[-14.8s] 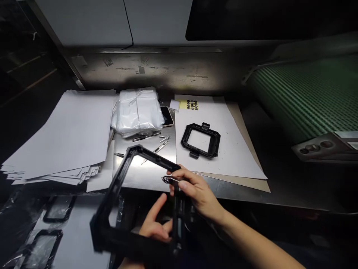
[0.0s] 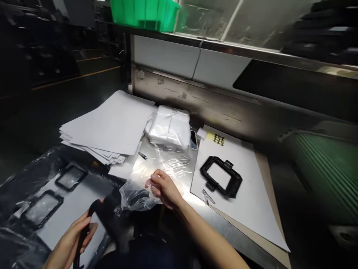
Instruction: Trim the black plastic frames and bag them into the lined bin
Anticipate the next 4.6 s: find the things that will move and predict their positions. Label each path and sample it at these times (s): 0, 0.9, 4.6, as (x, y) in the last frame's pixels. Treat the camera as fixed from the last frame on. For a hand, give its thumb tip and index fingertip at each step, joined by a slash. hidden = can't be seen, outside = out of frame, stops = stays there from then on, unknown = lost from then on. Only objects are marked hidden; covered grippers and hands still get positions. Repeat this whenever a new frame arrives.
clear plastic bag: (143, 190) (107, 224) hidden
right hand: (152, 174)/(157, 179) (133, 224)/(135, 230) (222, 203)/(221, 193)

